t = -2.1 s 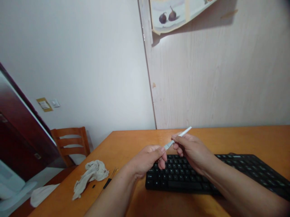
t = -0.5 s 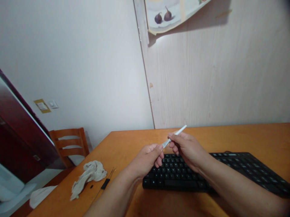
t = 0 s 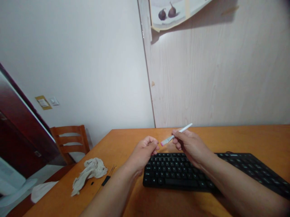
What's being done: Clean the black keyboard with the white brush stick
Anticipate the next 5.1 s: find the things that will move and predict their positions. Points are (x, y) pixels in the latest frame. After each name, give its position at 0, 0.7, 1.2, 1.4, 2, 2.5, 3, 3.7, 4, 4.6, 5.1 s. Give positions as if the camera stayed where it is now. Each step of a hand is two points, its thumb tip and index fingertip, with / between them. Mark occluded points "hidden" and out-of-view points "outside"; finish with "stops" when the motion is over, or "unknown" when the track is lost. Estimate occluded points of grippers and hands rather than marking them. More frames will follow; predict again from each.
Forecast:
white brush stick: (177, 134) (174, 137) (180, 133) (177, 135) (175, 137) (182, 131) (172, 140) (156, 147) (154, 151) stops
left hand: (159, 140)/(158, 146) (166, 146)/(169, 153) (163, 144)/(164, 153) (158, 140)/(162, 146) (164, 145)/(166, 155) (154, 138)/(155, 148) (141, 136)/(149, 141) (140, 136)/(153, 143) stops
right hand: (173, 130)/(174, 136) (170, 133)/(171, 140) (175, 130)/(177, 135) (173, 132)/(175, 137) (170, 135)/(172, 141) (178, 129)/(180, 133) (167, 141)/(168, 144) (153, 150)/(153, 151) (151, 155)/(151, 155) (152, 151)/(153, 154) (152, 152)/(153, 156)

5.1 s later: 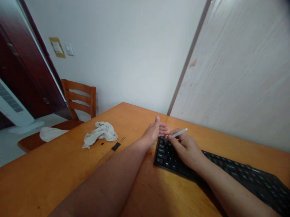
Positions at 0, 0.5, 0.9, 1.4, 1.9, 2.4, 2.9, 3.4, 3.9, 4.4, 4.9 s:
white brush stick: (174, 135) (173, 138) (173, 140) (178, 139) (174, 143) (174, 142) (176, 142) (174, 144) (171, 147) (171, 148) (176, 144)
right hand: (171, 136)/(169, 140) (169, 140)/(167, 143) (170, 142)/(169, 145) (173, 140)/(172, 147) (170, 146)/(170, 149) (170, 144)/(169, 150) (171, 145)/(170, 151) (170, 146)/(169, 153) (167, 149)/(166, 156) (167, 150)/(167, 157) (170, 147)/(170, 152)

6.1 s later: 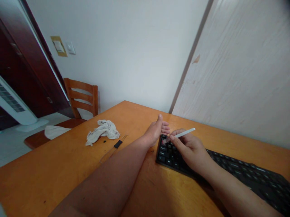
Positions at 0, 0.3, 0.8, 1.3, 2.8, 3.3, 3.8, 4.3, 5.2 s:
white brush stick: (178, 136) (180, 135) (180, 135) (176, 134) (185, 130) (183, 131) (184, 131) (190, 129) (190, 129)
right hand: (172, 138)/(169, 140) (174, 136)/(172, 140) (174, 136)/(172, 140) (171, 134)/(170, 138) (180, 130)/(178, 133) (180, 131)/(177, 136) (181, 131)/(178, 134) (185, 131)/(183, 133) (185, 130)/(184, 134)

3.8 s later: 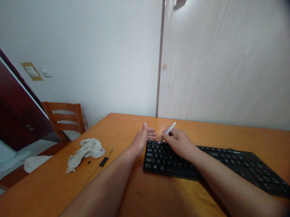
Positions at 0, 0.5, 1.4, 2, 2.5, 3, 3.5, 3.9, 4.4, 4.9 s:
white brush stick: (166, 133) (171, 130) (171, 130) (173, 131) (173, 130) (174, 130) (176, 130) (176, 130) (177, 125) (185, 128)
right hand: (164, 134)/(162, 138) (168, 133)/(166, 135) (168, 132)/(167, 136) (169, 132)/(168, 137) (169, 132)/(167, 135) (172, 131)/(172, 136) (172, 132)/(172, 137) (171, 132)/(172, 136) (172, 128)/(173, 132) (179, 131)/(180, 133)

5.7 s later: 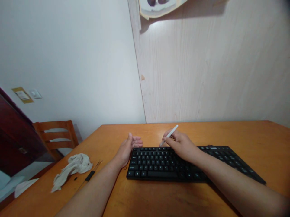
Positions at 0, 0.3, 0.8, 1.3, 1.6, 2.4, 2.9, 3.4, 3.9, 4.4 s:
right hand: (164, 139)/(164, 140) (165, 140)/(165, 142) (165, 140)/(165, 142) (163, 140)/(164, 142) (163, 141)/(164, 144) (165, 142)/(167, 146) (166, 139)/(166, 142) (165, 141)/(166, 146) (165, 142)/(167, 146) (166, 139)/(167, 142)

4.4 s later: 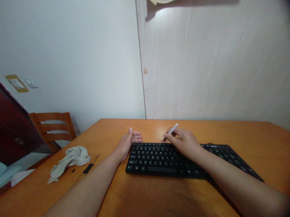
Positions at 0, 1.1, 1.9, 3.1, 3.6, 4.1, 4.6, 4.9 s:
white brush stick: (170, 132) (173, 130) (172, 130) (172, 133) (174, 132) (175, 131) (173, 133) (177, 131)
right hand: (167, 135)/(167, 138) (168, 134)/(168, 138) (169, 134)/(170, 138) (168, 136)/(170, 141) (172, 136)/(170, 139) (172, 135)/(171, 137) (172, 136)/(171, 138) (175, 134)/(174, 137)

